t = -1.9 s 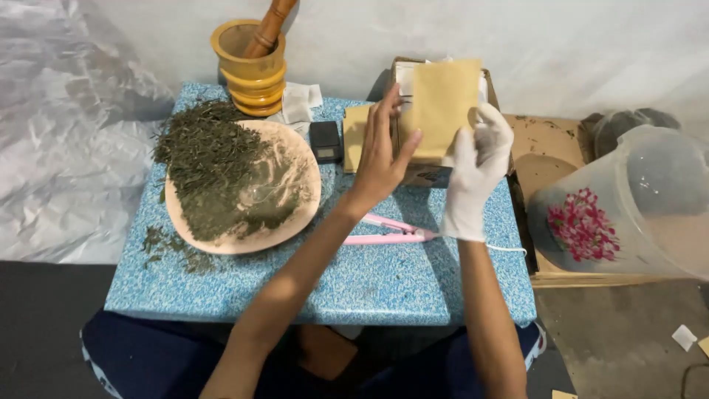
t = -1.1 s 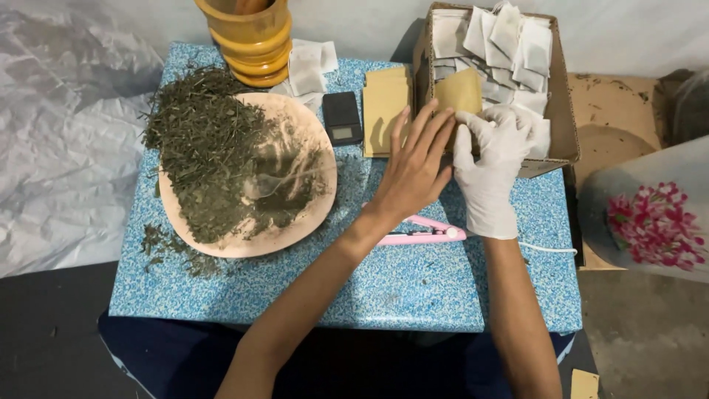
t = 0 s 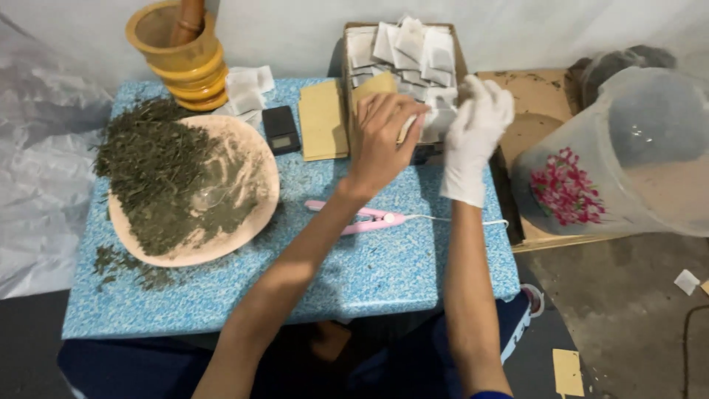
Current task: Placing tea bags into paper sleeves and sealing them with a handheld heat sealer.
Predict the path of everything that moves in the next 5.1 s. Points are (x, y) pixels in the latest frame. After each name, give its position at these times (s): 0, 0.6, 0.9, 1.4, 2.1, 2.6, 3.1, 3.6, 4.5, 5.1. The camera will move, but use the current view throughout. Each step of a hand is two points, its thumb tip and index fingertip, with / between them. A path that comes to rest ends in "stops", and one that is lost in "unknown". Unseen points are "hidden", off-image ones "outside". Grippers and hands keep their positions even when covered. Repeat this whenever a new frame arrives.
white tea bag: (440, 51) (440, 51) (440, 51) (445, 59) (438, 49) (414, 71) (328, 194) (330, 205) (315, 192) (311, 199)
left hand: (424, 116)/(428, 109) (422, 100)/(448, 49) (421, 96)/(432, 88) (431, 79)/(444, 72) (435, 72)/(440, 77) (378, 98)/(408, 78) (300, 219)/(316, 209) (302, 241)/(316, 227) (286, 184)/(289, 187) (309, 199)/(303, 191)
right hand: (472, 103)/(471, 79) (450, 110)/(471, 68) (449, 108)/(470, 69) (441, 110)/(447, 90) (433, 108)/(442, 86) (433, 108)/(447, 94) (426, 104)/(431, 77) (343, 195)/(341, 177) (330, 178)/(329, 182) (315, 191)/(317, 194)

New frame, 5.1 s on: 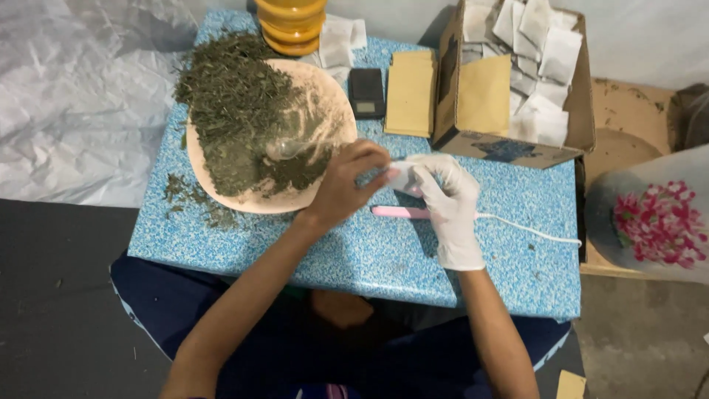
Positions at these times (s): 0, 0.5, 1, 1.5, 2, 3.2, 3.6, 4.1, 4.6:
white tea bag: (400, 174) (384, 149) (383, 152) (388, 164) (395, 163) (393, 168) (391, 169) (389, 179) (391, 171)
pink handheld heat sealer: (410, 207) (413, 203) (419, 190) (441, 147) (423, 172) (420, 171) (420, 170) (413, 177) (422, 174)
left hand: (396, 173)/(392, 164) (372, 145)/(370, 146) (369, 146)/(368, 151) (381, 156)/(381, 161) (387, 160)/(389, 161) (382, 159)/(396, 161) (384, 162)/(394, 163) (397, 177)/(401, 158) (393, 176)/(398, 163)
right hand: (409, 167)/(410, 171) (389, 226)/(408, 179) (400, 214)/(415, 193) (402, 164)/(425, 124) (388, 180)/(415, 156) (392, 177)/(419, 165) (392, 178)/(420, 167) (398, 180)/(417, 178) (399, 175)/(424, 175)

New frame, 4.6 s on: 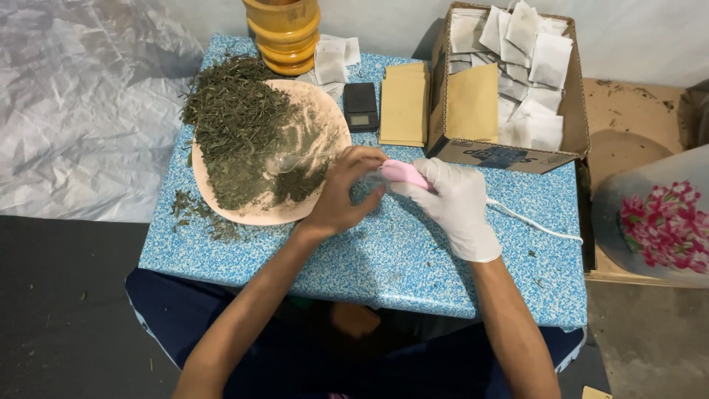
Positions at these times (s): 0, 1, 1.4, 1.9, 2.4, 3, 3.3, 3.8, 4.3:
white tea bag: (382, 178) (383, 180) (383, 178) (381, 170) (379, 167) (408, 163) (407, 169) (410, 171) (393, 175)
pink handheld heat sealer: (420, 181) (423, 179) (426, 178) (434, 174) (436, 173) (447, 178) (429, 179) stops
left hand: (386, 183)/(391, 171) (383, 172)/(384, 175) (380, 169)/(380, 170) (369, 161)/(369, 164) (366, 157)/(367, 161) (394, 162)/(397, 170) (389, 169)/(394, 181) (394, 173)/(397, 179) (391, 175)/(394, 181)
right hand: (391, 182)/(414, 181) (393, 185)/(414, 174) (399, 184)/(419, 174) (402, 178)/(423, 169) (404, 177)/(418, 165) (422, 174)/(431, 151) (394, 194)/(418, 166) (393, 195)/(421, 168) (398, 190)/(421, 176)

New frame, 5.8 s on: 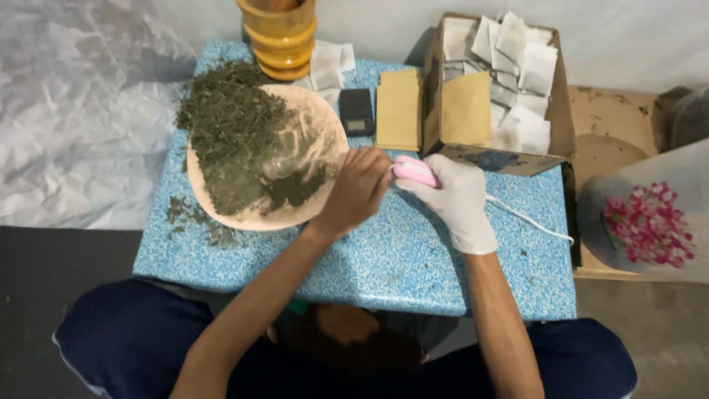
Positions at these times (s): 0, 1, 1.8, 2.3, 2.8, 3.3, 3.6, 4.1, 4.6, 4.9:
white tea bag: (393, 174) (390, 178) (392, 182) (393, 179) (392, 177) (390, 173) (369, 155) (386, 170) (396, 178) (393, 179)
pink handheld heat sealer: (428, 176) (427, 182) (429, 183) (434, 182) (437, 180) (442, 180) (457, 176) (437, 179) (428, 184) (426, 185)
left hand: (389, 171)/(392, 176) (393, 175)/(393, 177) (397, 176)/(396, 178) (399, 174)/(398, 176) (395, 170)/(397, 171) (386, 167)/(388, 168) (356, 152)/(354, 160) (377, 164)/(375, 172) (391, 172)/(388, 179) (392, 173)/(388, 179)
right hand: (397, 185)/(424, 176) (391, 188)/(418, 185) (398, 189)/(425, 187) (402, 185)/(431, 186) (407, 183)/(436, 185) (411, 182)/(438, 183) (421, 177)/(444, 177) (402, 191)/(428, 171) (393, 198)/(419, 176) (394, 197)/(417, 181)

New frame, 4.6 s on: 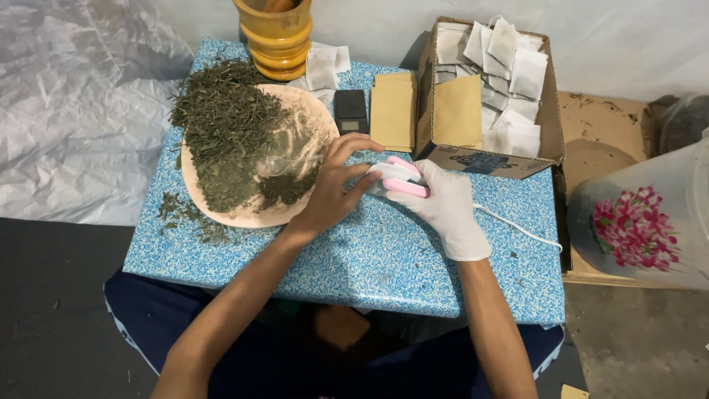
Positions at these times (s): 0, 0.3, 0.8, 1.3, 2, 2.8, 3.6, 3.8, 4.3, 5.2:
white tea bag: (388, 176) (385, 178) (385, 180) (385, 182) (383, 184) (384, 185) (382, 185) (382, 185) (382, 181) (373, 162)
pink handheld heat sealer: (420, 184) (418, 185) (420, 185) (419, 186) (417, 188) (419, 187) (423, 185) (423, 184) (427, 184) (444, 182)
left hand: (383, 170)/(380, 178) (384, 172)/(381, 177) (384, 174)/(383, 175) (386, 181)/(385, 181) (385, 186)/(386, 182) (388, 179)/(387, 184) (389, 178)/(384, 181) (388, 179)/(384, 181) (385, 172)/(382, 177) (361, 160)/(361, 161)
right hand: (385, 198)/(411, 177) (386, 196)/(409, 181) (386, 193)/(411, 181) (386, 195)/(411, 184) (383, 192)/(408, 185) (387, 187)/(411, 186) (390, 187)/(416, 186) (391, 187)/(417, 186) (395, 186)/(422, 188) (405, 181)/(428, 185)

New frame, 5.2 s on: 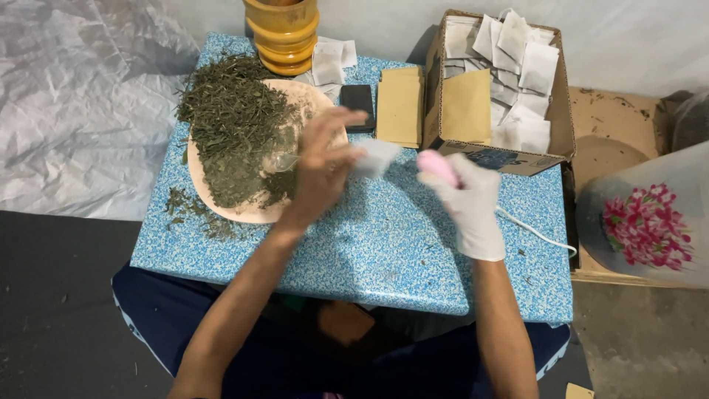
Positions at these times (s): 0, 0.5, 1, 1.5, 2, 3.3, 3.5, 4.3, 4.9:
white tea bag: (376, 157) (379, 165) (390, 174) (390, 178) (387, 181) (387, 187) (388, 187) (385, 183) (386, 180)
pink handheld heat sealer: (448, 177) (433, 178) (425, 183) (420, 183) (420, 184) (422, 185) (423, 185) stops
left hand: (364, 155)/(364, 156) (369, 153)/(364, 165) (382, 167)/(380, 172) (390, 177)/(388, 179) (388, 179)/(386, 182) (394, 178)/(389, 182) (395, 179)/(388, 181) (393, 175)/(389, 177) (390, 172)/(386, 174)
right hand: (408, 177)/(431, 180) (393, 188)/(420, 166) (388, 193)/(415, 170) (385, 193)/(410, 174) (386, 193)/(411, 178) (389, 190)/(417, 181) (391, 189)/(418, 181) (393, 186)/(422, 183) (394, 184)/(424, 184)

